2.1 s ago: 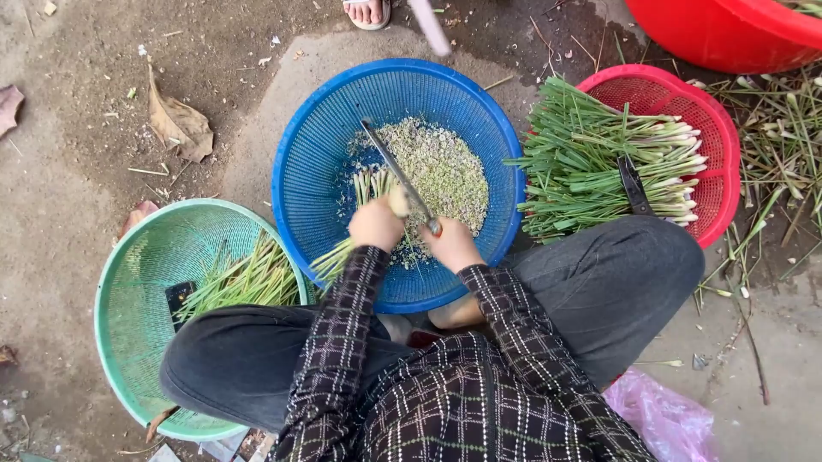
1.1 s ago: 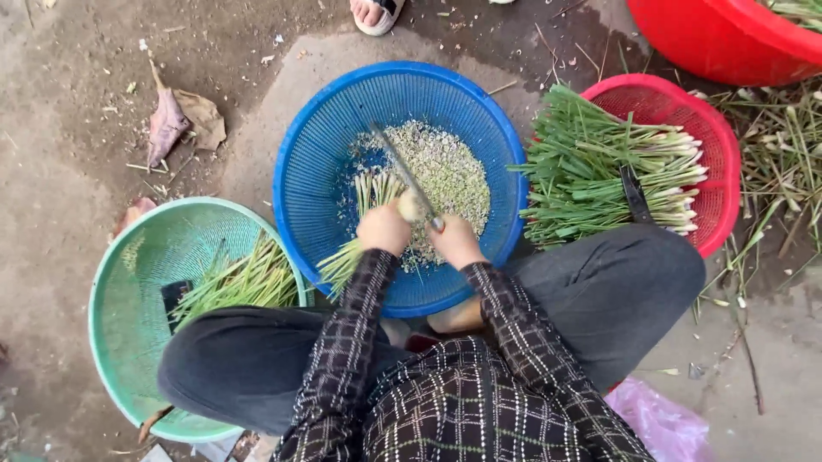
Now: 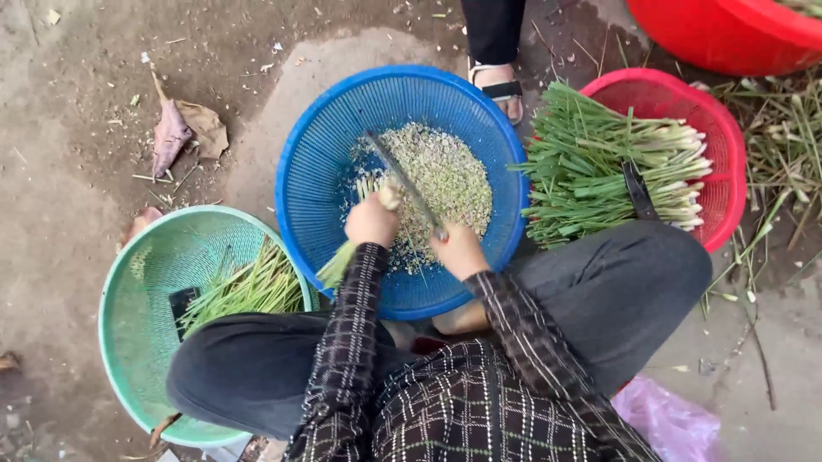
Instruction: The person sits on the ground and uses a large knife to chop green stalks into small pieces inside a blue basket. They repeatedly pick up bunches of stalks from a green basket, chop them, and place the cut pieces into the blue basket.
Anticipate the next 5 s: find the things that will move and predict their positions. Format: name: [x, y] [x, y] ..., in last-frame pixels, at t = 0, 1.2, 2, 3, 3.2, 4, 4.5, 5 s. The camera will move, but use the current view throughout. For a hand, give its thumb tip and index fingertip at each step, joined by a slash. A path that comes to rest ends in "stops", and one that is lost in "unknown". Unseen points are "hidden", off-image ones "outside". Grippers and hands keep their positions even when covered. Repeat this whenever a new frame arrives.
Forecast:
large long-bladed slicing knife: [406, 184] [406, 178] [388, 194] [400, 164] [435, 151] [437, 138] [387, 191] [397, 192]
bunch of lemongrass stalks: [358, 235] [351, 230] [334, 221] [360, 238] [376, 237] [386, 256] [369, 212] [372, 205]
left hand: [389, 210]/[385, 203] [387, 210]/[389, 209] [362, 202]/[364, 187] [400, 224]/[401, 212] [416, 229]/[408, 225] [431, 232]/[415, 217] [391, 205]/[384, 208] [390, 204]/[384, 197]
right hand: [426, 236]/[437, 245] [430, 229]/[437, 234] [421, 244]/[432, 249] [419, 212]/[434, 229] [430, 204]/[439, 221] [418, 211]/[430, 200] [413, 240]/[424, 245] [419, 236]/[435, 248]

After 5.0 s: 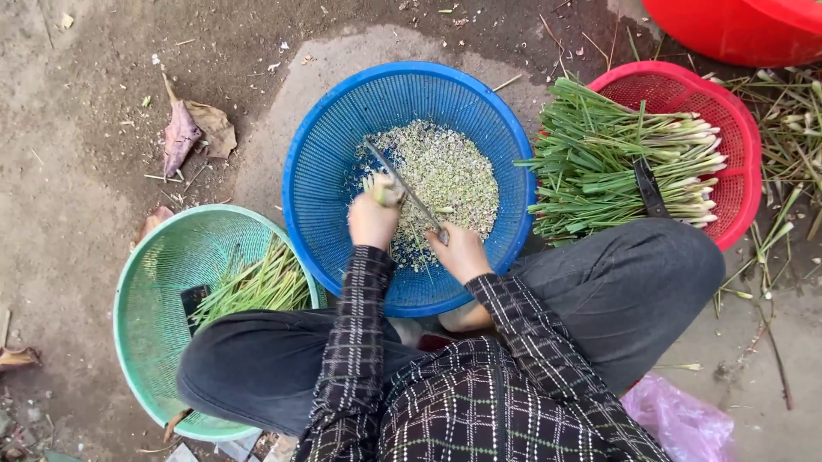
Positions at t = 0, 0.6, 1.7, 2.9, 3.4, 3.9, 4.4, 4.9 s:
large long-bladed slicing knife: [405, 190] [400, 178] [404, 178] [376, 208] [400, 182] [387, 189] [386, 189] [404, 179]
bunch of lemongrass stalks: [379, 203] [393, 238] [357, 223] [333, 240] [354, 231] [357, 243] [361, 225] [405, 219]
left hand: [398, 202]/[392, 194] [420, 225]/[414, 220] [380, 196]/[371, 194] [359, 210]/[356, 203] [375, 206]/[371, 205] [388, 215]/[386, 207] [390, 205]/[382, 205] [420, 221]/[417, 216]
right hand: [426, 234]/[443, 246] [429, 220]/[438, 224] [425, 224]/[445, 241] [417, 249]/[422, 251] [419, 228]/[428, 230] [418, 231]/[424, 245] [414, 235]/[417, 238] [430, 226]/[439, 235]

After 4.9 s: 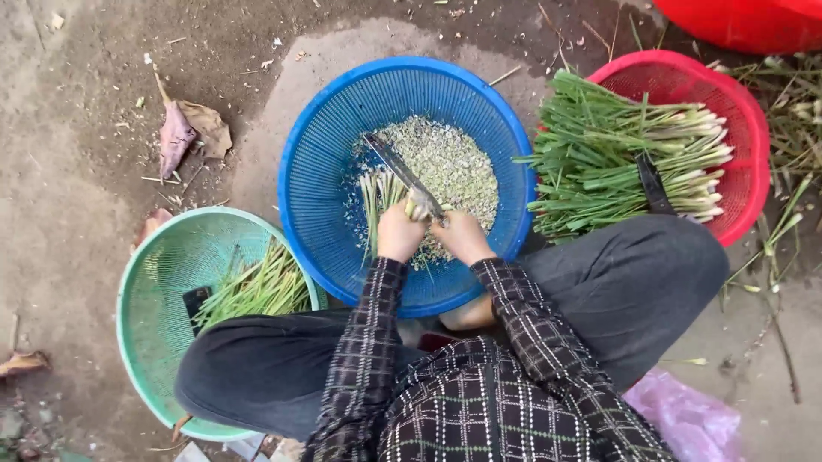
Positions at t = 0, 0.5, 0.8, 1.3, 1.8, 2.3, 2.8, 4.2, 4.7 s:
large long-bladed slicing knife: [406, 178] [408, 179] [409, 171] [408, 174] [395, 181] [390, 174] [386, 185] [383, 174] [394, 185]
bunch of lemongrass stalks: [408, 218] [381, 200] [395, 208] [344, 220] [314, 217] [323, 215] [317, 219] [354, 245] [342, 237]
left hand: [424, 219]/[421, 215] [398, 197]/[398, 196] [417, 209]/[411, 205] [378, 204]/[380, 190] [354, 193]/[358, 195] [365, 192]/[370, 199] [354, 193]/[356, 189] [390, 229]/[392, 215] [375, 217]/[369, 211]
right hand: [434, 224]/[444, 232] [432, 230]/[436, 233] [431, 226]/[439, 229] [430, 223]/[440, 229] [420, 234]/[435, 247] [415, 227]/[423, 235] [418, 233]/[426, 243] [412, 225]/[418, 234] [420, 233]/[428, 233]

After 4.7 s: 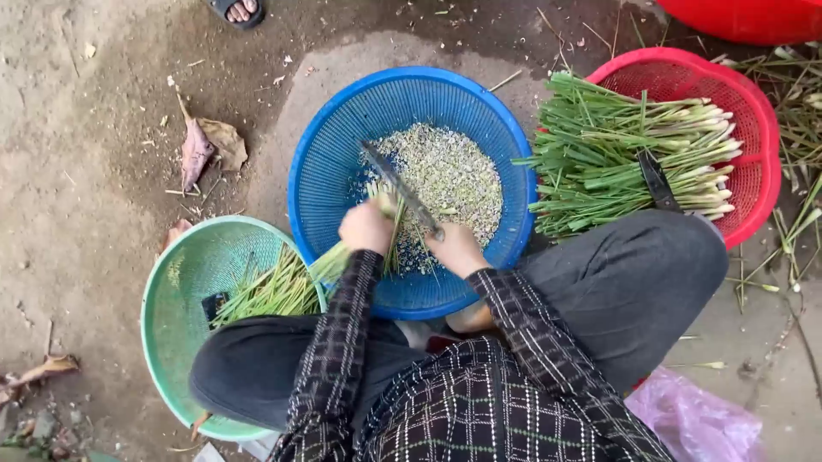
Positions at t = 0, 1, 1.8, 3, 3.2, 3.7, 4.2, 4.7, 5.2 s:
large long-bladed slicing knife: [402, 190] [387, 202] [385, 181] [383, 212] [403, 193] [398, 189] [387, 217] [400, 198] [389, 204]
bunch of lemongrass stalks: [351, 240] [358, 259] [419, 248] [369, 227] [383, 216] [408, 229] [374, 223] [375, 232] [360, 251]
left hand: [383, 222]/[378, 216] [392, 228]/[387, 225] [440, 253]/[435, 242] [385, 212]/[388, 214] [398, 216]/[396, 213] [417, 229]/[414, 229] [390, 215]/[387, 215] [395, 220]/[389, 216] [395, 222]/[387, 220]
right hand: [427, 237]/[435, 238] [421, 237]/[435, 255] [412, 229]/[433, 225] [419, 253]/[433, 259] [426, 239]/[436, 247] [427, 232]/[435, 247] [426, 257]/[433, 268] [431, 243]/[442, 253] [427, 257]/[431, 254]

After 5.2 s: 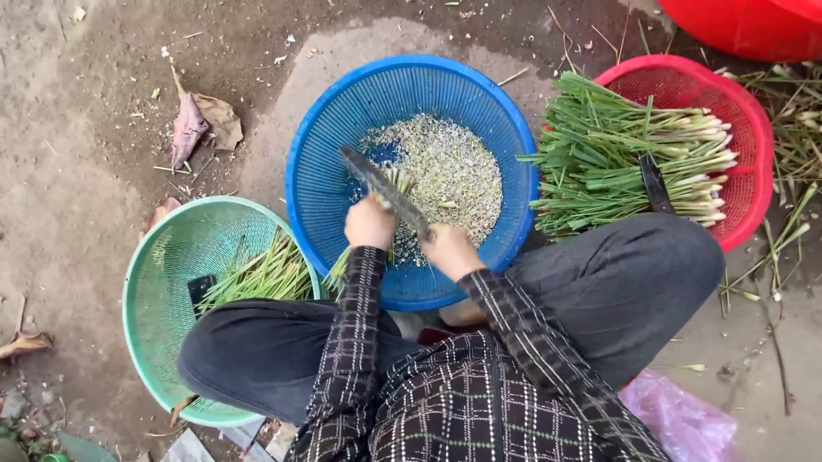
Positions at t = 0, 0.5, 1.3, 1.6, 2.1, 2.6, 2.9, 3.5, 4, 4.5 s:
large long-bladed slicing knife: [385, 193] [384, 180] [401, 175] [424, 145] [410, 174] [515, 127] [475, 129] [398, 189] [392, 183] [388, 198]
bunch of lemongrass stalks: [356, 240] [370, 248] [400, 265] [367, 216] [362, 193] [400, 230] [422, 196] [356, 233] [351, 240] [341, 240]
left hand: [391, 211]/[383, 208] [404, 220]/[394, 204] [441, 245]/[434, 237] [370, 185]/[375, 174] [375, 178]/[372, 179] [435, 211]/[438, 198] [441, 194]/[434, 185] [393, 205]/[390, 208] [388, 211]/[389, 207] [372, 205]/[368, 205]
right hand: [424, 245]/[427, 242] [420, 224]/[431, 235] [428, 222]/[436, 220] [415, 207]/[420, 208] [414, 221]/[417, 226] [485, 196]/[485, 200] [466, 201]/[468, 205] [428, 232]/[444, 244] [425, 229]/[440, 245] [422, 236]/[436, 252]

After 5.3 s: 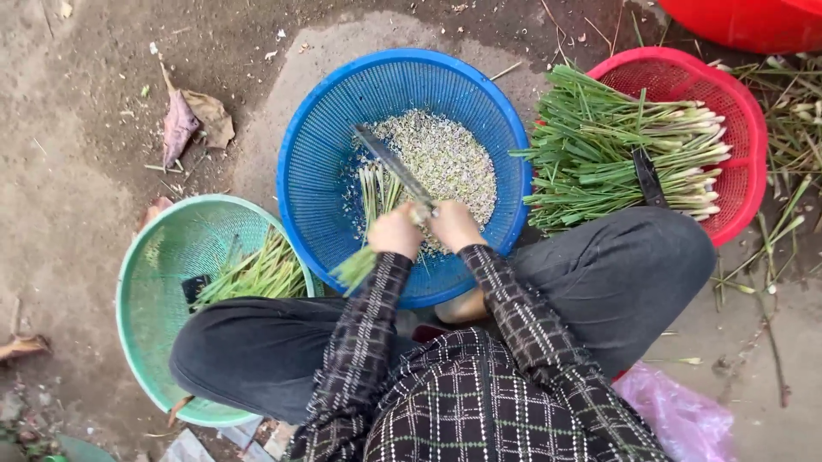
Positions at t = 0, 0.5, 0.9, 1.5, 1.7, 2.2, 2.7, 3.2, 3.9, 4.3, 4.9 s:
large long-bladed slicing knife: [397, 169] [401, 145] [427, 131] [384, 193] [399, 169] [390, 174] [392, 164] [405, 168] [395, 174] [387, 169] [387, 185]
bunch of lemongrass stalks: [378, 249] [411, 219] [382, 238] [363, 198] [396, 204] [370, 227] [385, 232] [363, 227] [358, 228] [367, 234] [356, 233]
left hand: [412, 226]/[411, 210] [426, 238]/[427, 230] [425, 220]/[416, 212] [378, 189]/[377, 194] [406, 203]/[406, 203] [396, 207]/[393, 203] [410, 214]/[410, 208] [393, 208]/[391, 197] [389, 208]/[386, 191] [397, 210]/[393, 194] [386, 206]/[381, 194]
right hand: [424, 216]/[429, 220] [406, 213]/[416, 199] [416, 198]/[430, 200] [416, 232]/[432, 241] [423, 217]/[439, 231] [422, 221]/[431, 237] [424, 214]/[431, 228] [435, 217]/[441, 225] [422, 222]/[433, 226] [423, 217]/[430, 228] [422, 227]/[429, 237]

